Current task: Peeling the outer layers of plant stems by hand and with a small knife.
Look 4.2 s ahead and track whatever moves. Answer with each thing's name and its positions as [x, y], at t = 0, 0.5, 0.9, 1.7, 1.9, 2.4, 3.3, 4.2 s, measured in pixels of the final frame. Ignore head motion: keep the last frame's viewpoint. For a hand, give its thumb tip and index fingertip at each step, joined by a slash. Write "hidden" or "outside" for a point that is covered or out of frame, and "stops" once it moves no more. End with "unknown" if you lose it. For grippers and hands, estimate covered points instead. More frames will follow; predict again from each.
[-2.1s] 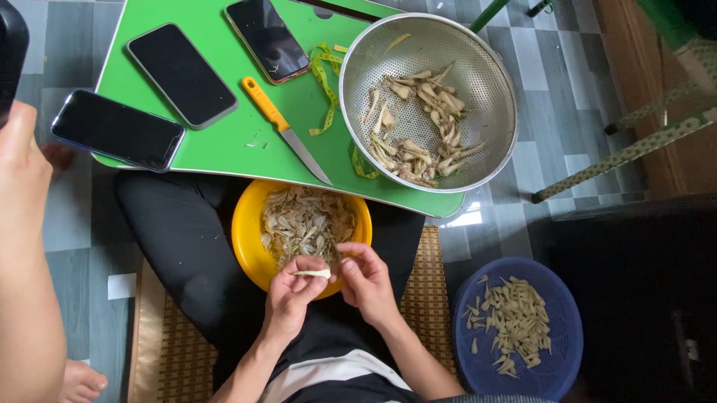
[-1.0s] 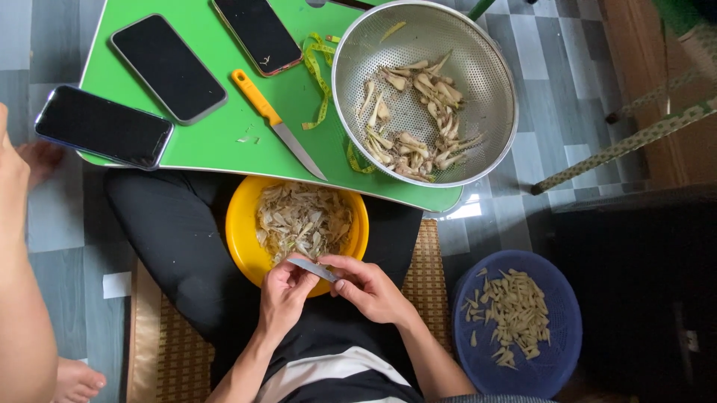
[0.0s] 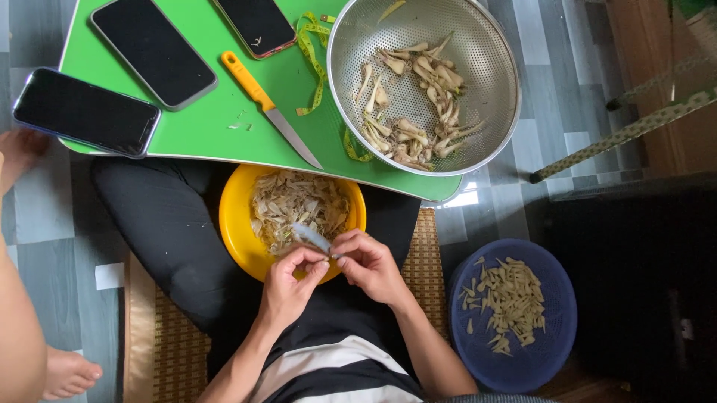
small knife with yellow handle: [322, 244] [333, 220] [340, 252] [357, 257] [356, 248] [361, 248] [373, 241] [351, 226]
peeled white plant stem: [328, 260] [292, 249] hidden hidden hidden hidden hidden hidden
pale plant stem with green tip: hidden hidden hidden [294, 231] [311, 250] [328, 259] [335, 258] [320, 252]
left hand: [327, 263]/[326, 265] [302, 258]/[292, 245] [331, 297]/[317, 268] [301, 236]/[301, 226] [305, 246]/[302, 243] [326, 261]/[321, 256] [330, 264]/[328, 257] [316, 256]/[317, 263]
right hand: [335, 260]/[332, 254] [339, 254]/[329, 225] [337, 278]/[330, 254] [331, 270]/[326, 262] [324, 263]/[329, 247] [327, 257]/[329, 254] [338, 254]/[337, 253] [322, 245]/[320, 248]

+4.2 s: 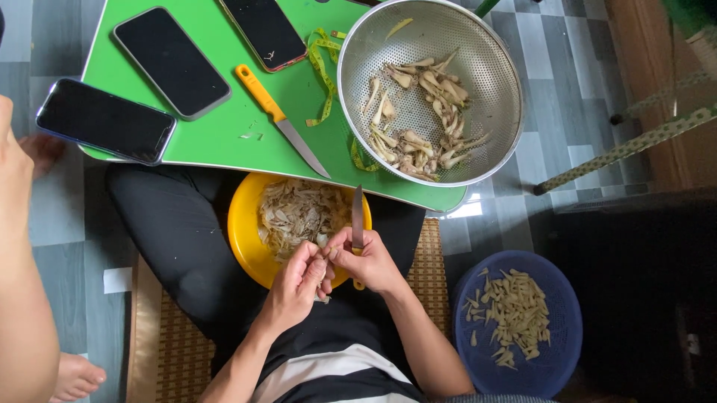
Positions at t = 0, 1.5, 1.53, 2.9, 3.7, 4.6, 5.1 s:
small knife with yellow handle: [357, 233] [366, 231] [366, 234] [355, 225] [357, 232] [356, 268] [389, 245]
pale plant stem with green tip: [327, 257] [331, 248] [332, 248] [325, 251] [325, 264] [322, 261] [347, 252]
left hand: [323, 261]/[323, 269] [330, 251]/[326, 250] [331, 253]/[327, 250] [331, 258]/[327, 261] [319, 251]/[327, 265] [310, 244]/[319, 256] [310, 241]/[308, 241]
right hand: [329, 251]/[326, 254] [328, 246]/[330, 244] [329, 246]/[330, 243] [323, 241]/[325, 242] [326, 242]/[325, 245] [330, 258]/[325, 264] [371, 241]/[364, 243]

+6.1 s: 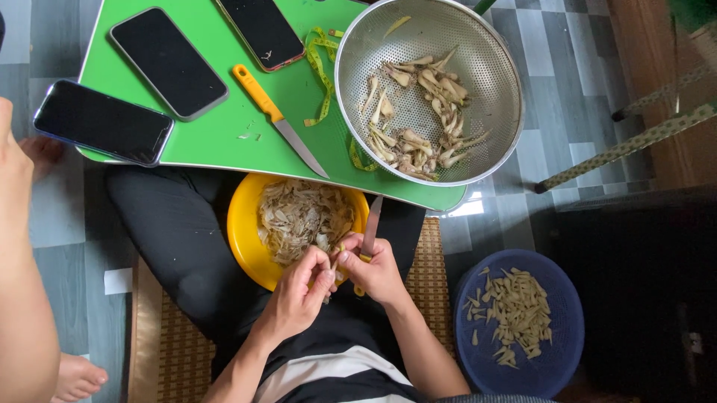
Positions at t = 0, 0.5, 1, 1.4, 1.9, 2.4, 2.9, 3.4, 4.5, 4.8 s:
small knife with yellow handle: [369, 241] [385, 235] [348, 261] [351, 270] [345, 277] [334, 265] [361, 257] [387, 233] [320, 263] [316, 259]
pale plant stem with green tip: [334, 266] [341, 254] [310, 255] [315, 278] [321, 283] [331, 276] [324, 263] [324, 270] [310, 257] [313, 258]
left hand: [331, 270]/[325, 278] [322, 255]/[319, 254] [308, 257]/[314, 248] [310, 271]/[315, 256] [313, 263]/[314, 265] [337, 280]/[330, 259] [327, 271]/[326, 258] [327, 274]/[334, 258] [316, 262]/[313, 262] [314, 264]/[309, 268]
right hand: [339, 254]/[335, 256] [354, 235]/[351, 238] [326, 263]/[324, 269] [319, 273]/[322, 264] [328, 268]/[326, 275] [344, 254]/[345, 261] [338, 260]/[336, 237] [357, 234]/[355, 239] [333, 273]/[322, 250] [329, 269]/[319, 253]

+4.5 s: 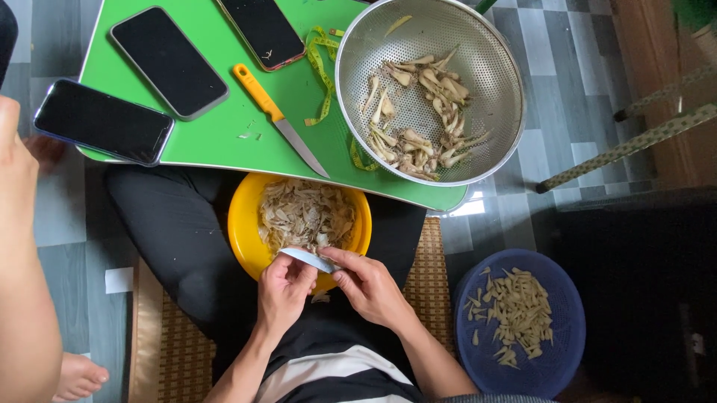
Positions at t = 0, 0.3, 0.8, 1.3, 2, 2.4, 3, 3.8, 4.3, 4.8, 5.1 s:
small knife with yellow handle: [320, 264] [317, 260] [336, 243] [326, 269] [320, 263] [330, 250] [326, 272] [318, 269] [340, 245] [330, 259] [323, 268]
pale plant stem with green tip: [310, 257] [314, 259] [321, 261] [317, 259] [320, 264] [321, 266] [312, 262] [300, 271] [301, 263] [315, 258] [319, 252]
left hand: [316, 263]/[314, 262] [314, 264]/[309, 269] [324, 267]/[322, 261] [317, 265]/[313, 258] [326, 270]/[319, 269] [324, 270]/[318, 269] [315, 271]/[306, 262] [318, 273]/[307, 261] [316, 268]/[296, 248] [315, 264]/[319, 263] [313, 266]/[311, 261]
right hand: [334, 274]/[323, 251] [330, 270]/[320, 254] [345, 243]/[332, 236] [339, 279]/[324, 256] [335, 271]/[330, 266] [344, 262]/[339, 226] [340, 282]/[324, 259] [334, 282]/[327, 272] [342, 257]/[333, 233] [325, 268]/[329, 273] [337, 277]/[324, 254]

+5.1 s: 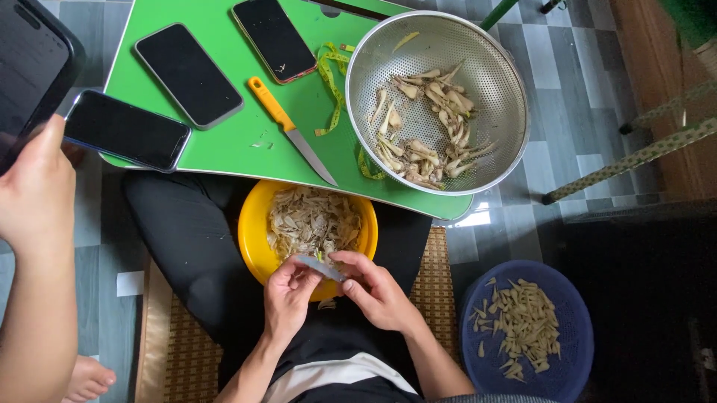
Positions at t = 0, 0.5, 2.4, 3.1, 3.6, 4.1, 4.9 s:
small knife with yellow handle: [330, 273] [336, 276] hidden [353, 255] [347, 268] [383, 257] [388, 252]
bunch of unpeeled plant stems: [429, 130] [429, 130] [423, 137] [433, 142] [431, 148] [424, 133] [429, 158]
left hand: [320, 272]/[318, 267] [326, 272]/[327, 271] [420, 174]/[428, 154] [444, 114]/[447, 110] [442, 144]/[475, 110] [443, 99]/[444, 96] [413, 144]/[438, 111]

